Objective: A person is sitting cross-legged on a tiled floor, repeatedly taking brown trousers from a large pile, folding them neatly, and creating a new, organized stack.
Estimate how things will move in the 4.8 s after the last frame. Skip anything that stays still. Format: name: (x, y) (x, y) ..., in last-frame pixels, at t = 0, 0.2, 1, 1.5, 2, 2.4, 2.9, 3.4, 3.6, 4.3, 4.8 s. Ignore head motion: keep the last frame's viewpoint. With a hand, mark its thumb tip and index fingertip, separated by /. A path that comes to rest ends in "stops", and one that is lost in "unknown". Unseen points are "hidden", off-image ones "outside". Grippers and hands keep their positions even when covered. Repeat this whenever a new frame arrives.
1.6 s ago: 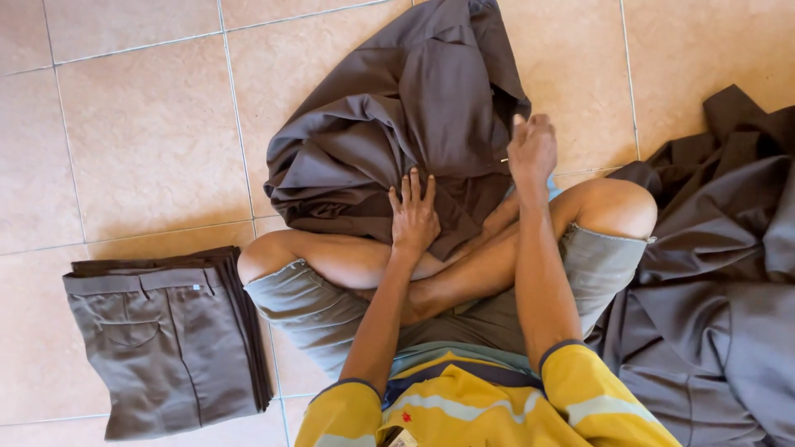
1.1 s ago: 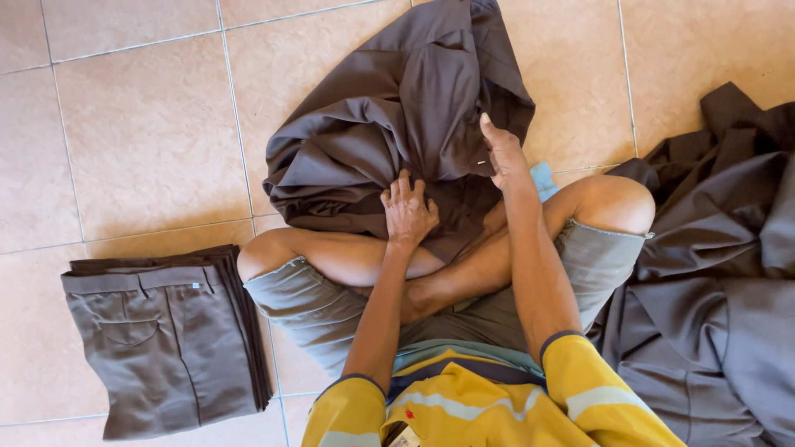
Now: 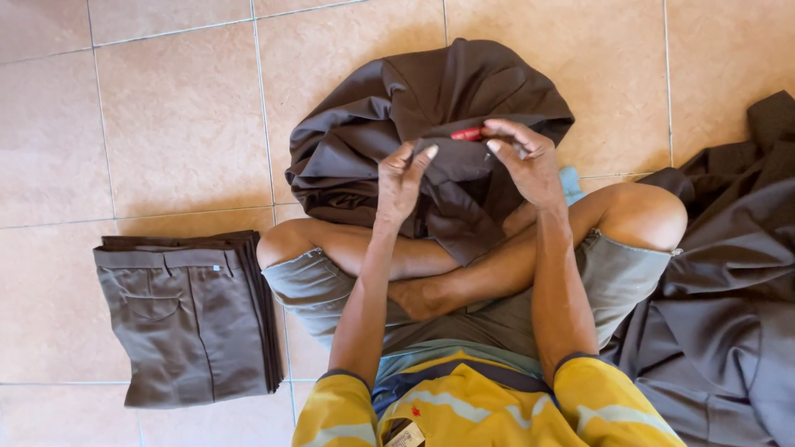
brown trousers: (422, 130) (411, 139) (394, 146) (386, 133) (394, 128) (369, 108) (384, 111) (409, 92) (423, 104) (429, 117) (426, 120)
left hand: (428, 151)/(431, 145) (346, 139)/(347, 141) (293, 166)/(294, 170) (419, 132)/(416, 114) (434, 149)/(429, 129) (280, 112)/(277, 116) (224, 161)/(208, 166) (225, 179)/(210, 184) (233, 178)/(220, 184) (231, 184)/(223, 190) (227, 181)/(221, 192)
right hand: (487, 149)/(487, 126) (486, 150)/(486, 138) (475, 257)/(475, 255) (481, 181)/(470, 170) (451, 151)/(457, 125) (374, 215)/(364, 172) (542, 131)/(545, 127) (529, 144)/(526, 126) (553, 141)/(564, 127) (480, 161)/(477, 154) (482, 174)/(480, 163)

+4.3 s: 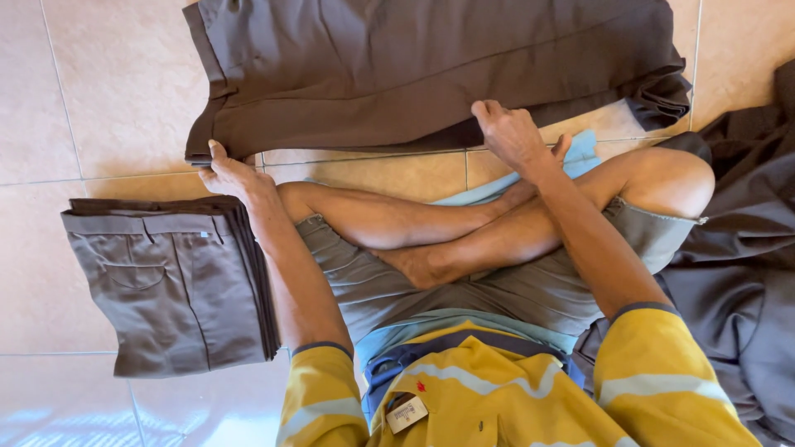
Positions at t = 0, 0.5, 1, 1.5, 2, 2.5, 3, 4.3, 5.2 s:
brown trousers: (435, 72) (432, 76) (434, 59) (432, 36) (344, 69) outside (398, 66) (379, 68) (352, 69)
left hand: (212, 144)/(203, 150) (208, 141)/(201, 153) (397, 115)/(358, 81) (345, 74)/(352, 54) (235, 112)/(235, 91) (180, 46)/(167, 11) (321, 133)/(316, 133) (374, 146)/(369, 144) (380, 149)/(370, 113)
right hand: (488, 124)/(485, 116) (488, 138)/(486, 127) (499, 93)/(489, 85) (534, 97)/(542, 61) (547, 94)/(541, 86) outside (523, 121)/(518, 99) (561, 80)/(578, 80) (510, 70)/(520, 70)

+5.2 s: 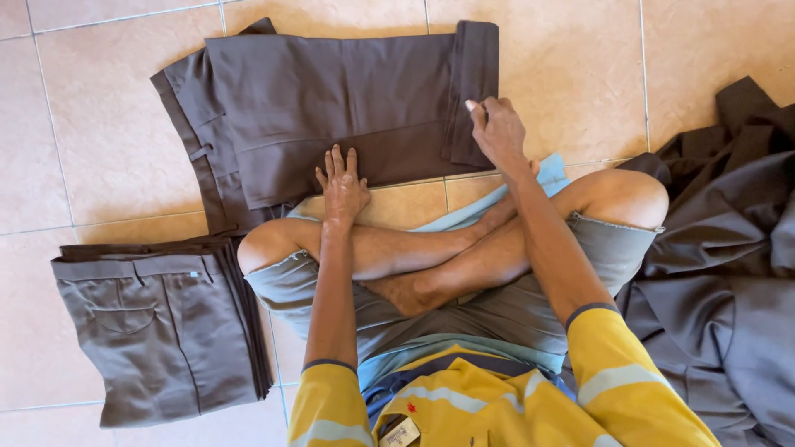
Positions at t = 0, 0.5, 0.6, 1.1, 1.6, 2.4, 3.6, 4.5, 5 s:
brown trousers: (333, 114) (355, 110) (354, 114) (344, 117) (342, 116) (354, 117) (370, 112) stops
left hand: (364, 185)/(352, 151) (378, 182)/(374, 166) (379, 182)/(374, 166) (379, 182)/(374, 166) (471, 138)/(448, 132) (440, 151)/(432, 149) (379, 167)/(360, 145) (368, 157)/(352, 151) (383, 163)/(376, 127)
right hand: (477, 108)/(487, 108) (511, 96)/(541, 88) (493, 111)/(517, 97) (470, 116)/(477, 112) (500, 102)/(520, 101) (518, 112)/(528, 107) (534, 99)/(550, 99) (522, 99)/(546, 91) (398, 155)/(393, 115)

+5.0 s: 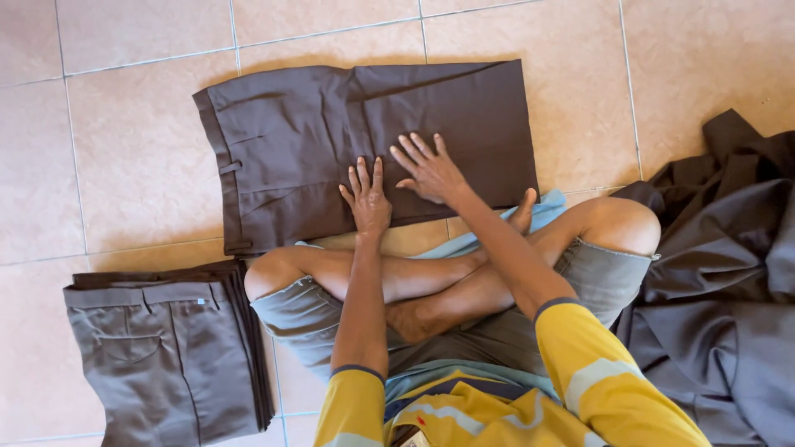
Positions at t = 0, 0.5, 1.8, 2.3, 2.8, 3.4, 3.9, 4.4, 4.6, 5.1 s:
brown trousers: (370, 147) (369, 145) (392, 133) (354, 141) (388, 134) (382, 137) (387, 138) (342, 123) (313, 113) (378, 131)
left hand: (385, 193)/(378, 159) (375, 190)/(375, 157) (423, 195)/(428, 187) (407, 190)/(422, 182) (423, 208)/(426, 201) (349, 178)/(322, 160) (337, 169)/(325, 165) unknown
right hand: (398, 185)/(393, 148) (506, 124)/(533, 115) (457, 70)/(454, 47) (425, 148)/(439, 148) (462, 163)/(485, 160) (425, 159)/(445, 129) (434, 153)/(459, 126) (438, 152)/(465, 130) (457, 144)/(472, 126) (403, 189)/(414, 201)

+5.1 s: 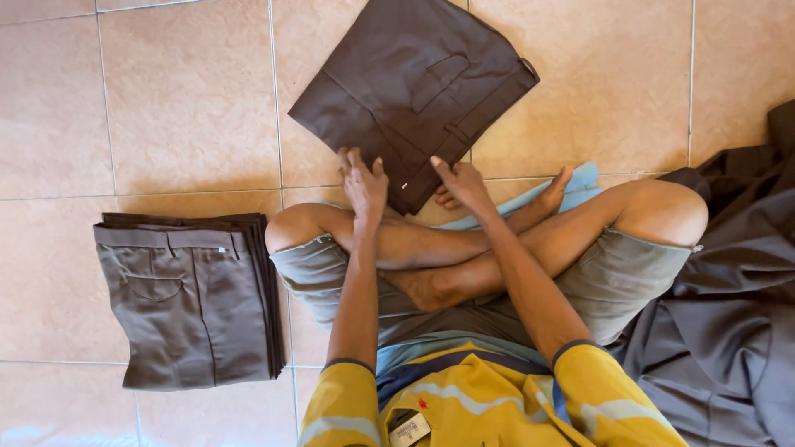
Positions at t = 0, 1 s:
brown trousers: (414, 97) (434, 78)
left hand: (383, 163)/(369, 152) (355, 148)/(338, 148)
right hand: (435, 161)/(444, 174) (500, 145)/(514, 146)

